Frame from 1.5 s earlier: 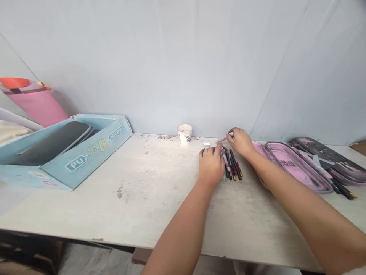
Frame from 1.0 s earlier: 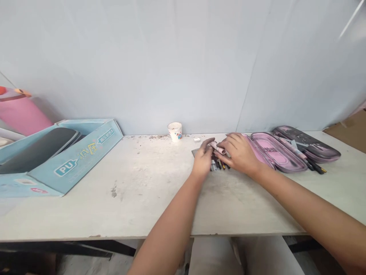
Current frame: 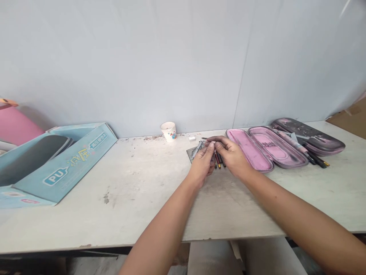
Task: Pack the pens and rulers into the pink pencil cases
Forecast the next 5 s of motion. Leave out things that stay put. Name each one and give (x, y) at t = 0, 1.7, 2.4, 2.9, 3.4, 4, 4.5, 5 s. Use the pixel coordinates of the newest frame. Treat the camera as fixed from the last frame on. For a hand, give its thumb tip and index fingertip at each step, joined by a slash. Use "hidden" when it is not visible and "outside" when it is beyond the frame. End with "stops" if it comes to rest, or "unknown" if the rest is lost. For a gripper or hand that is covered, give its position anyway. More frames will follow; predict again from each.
pale pink highlighter: (210, 145) (202, 148) (211, 152) (153, 146) (211, 150) (222, 151) (208, 152) (198, 157)
left hand: (213, 143)/(214, 154) (205, 145)/(205, 143) (215, 152)/(216, 143) (155, 139)/(156, 139) (216, 149)/(216, 147) (225, 154)/(226, 151) (204, 141)/(212, 149) (186, 141)/(198, 146)
right hand: (213, 143)/(206, 140) (218, 153)/(213, 145) (221, 147)/(216, 144) (185, 166)/(181, 166) (229, 143)/(226, 137) (227, 149)/(225, 147) (228, 151)/(216, 147) (221, 159)/(215, 169)

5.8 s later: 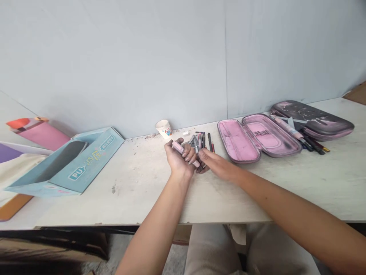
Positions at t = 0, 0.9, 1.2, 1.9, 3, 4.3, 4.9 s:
pale pink highlighter: (185, 154) hidden hidden (264, 137) stops
left hand: (172, 138)/(183, 142) (250, 144)/(249, 139) (200, 148)/(202, 141) (195, 151)/(198, 145) (272, 134)/(272, 128) (267, 149)/(262, 146) (197, 143)/(191, 141)
right hand: (197, 154)/(197, 162) (275, 132)/(278, 130) (263, 137)/(263, 135) (199, 164)/(200, 144) (280, 127)/(271, 121) (275, 133)/(276, 133) (266, 136)/(266, 133)

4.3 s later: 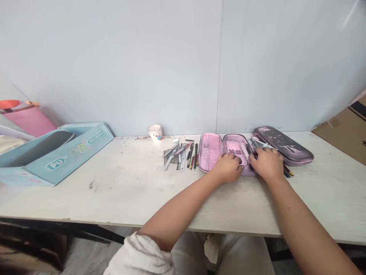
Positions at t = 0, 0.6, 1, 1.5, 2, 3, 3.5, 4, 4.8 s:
slim pink pen: (182, 150) (183, 149) (191, 143) (194, 152) (184, 148) (203, 147) (186, 151) (191, 149) (200, 144)
left hand: (244, 167)/(241, 164) (183, 153)/(179, 150) (186, 149)/(189, 157) (197, 156)/(197, 164) (178, 145)/(175, 143) (176, 143)/(177, 150) (175, 144)/(173, 149) (175, 145)/(172, 149) (188, 151)/(190, 150)
right hand: (252, 154)/(254, 154) (244, 155)/(246, 152) (217, 146)/(217, 141) (196, 147)/(196, 145) (197, 151)/(197, 161) (203, 151)/(206, 150) (182, 158)/(187, 155) (188, 154)/(192, 154) (196, 144)/(200, 139)

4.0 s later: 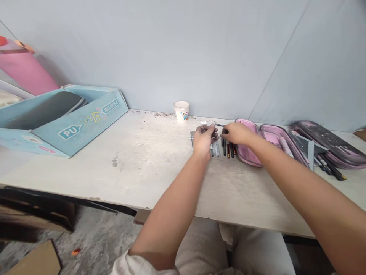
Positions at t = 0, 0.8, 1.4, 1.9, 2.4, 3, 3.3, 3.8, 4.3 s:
slim pink pen: (234, 132) (253, 127) (246, 130) (228, 129) (195, 122) (260, 131) (250, 139) (246, 142) (247, 142)
left hand: (215, 124)/(210, 129) (232, 134)/(234, 132) (236, 140)/(238, 135) (227, 132)/(229, 126) (198, 120)/(197, 116) (227, 139)/(234, 135) (232, 144)/(237, 140) (233, 145)/(238, 136) (232, 144)/(237, 136)
right hand: (222, 137)/(224, 137) (249, 127)/(250, 121) (244, 132)/(242, 122) (230, 135)/(235, 116) (212, 155)/(211, 147) (278, 133)/(269, 129) (266, 138)/(258, 136) (259, 140)/(256, 146) (257, 143)/(253, 141)

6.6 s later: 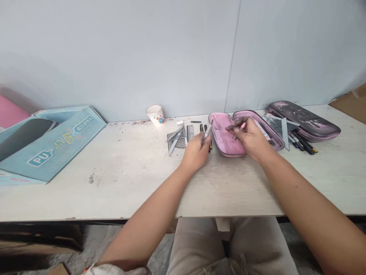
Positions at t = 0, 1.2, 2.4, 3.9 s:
slim pink pen: (207, 133) (259, 105) (254, 135) (254, 135)
red and black pencil: (210, 142) (210, 142) (202, 145) (244, 131)
left hand: (209, 137)/(208, 146) (246, 129)/(245, 130) (195, 148)/(199, 142) (240, 124)/(236, 137)
right hand: (231, 128)/(236, 125) (252, 114)/(250, 117) (216, 148)/(217, 146) (242, 137)/(238, 135)

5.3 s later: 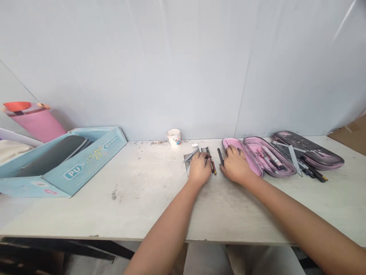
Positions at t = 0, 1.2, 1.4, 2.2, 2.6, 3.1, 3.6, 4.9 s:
red and black pencil: hidden (234, 153) (233, 155) (231, 157) (234, 158) (235, 161) (235, 166) (232, 159)
small white pencil sharpener: (194, 145) (189, 143) (194, 145) (221, 157) (225, 159) (226, 160) (228, 162) (223, 157)
left hand: (209, 159)/(211, 158) (195, 141)/(196, 143) (195, 145)/(193, 142) (225, 148)/(226, 157) (234, 160)/(232, 159) (233, 162)/(231, 163) (230, 167)/(229, 165) (230, 160)/(227, 159)
right hand: (221, 164)/(224, 161) (236, 158)/(237, 155) (235, 156)/(236, 155) (234, 159)/(232, 159) (239, 162)/(236, 166) (235, 160)/(237, 170) (229, 159)/(237, 171) (229, 157)/(234, 167)

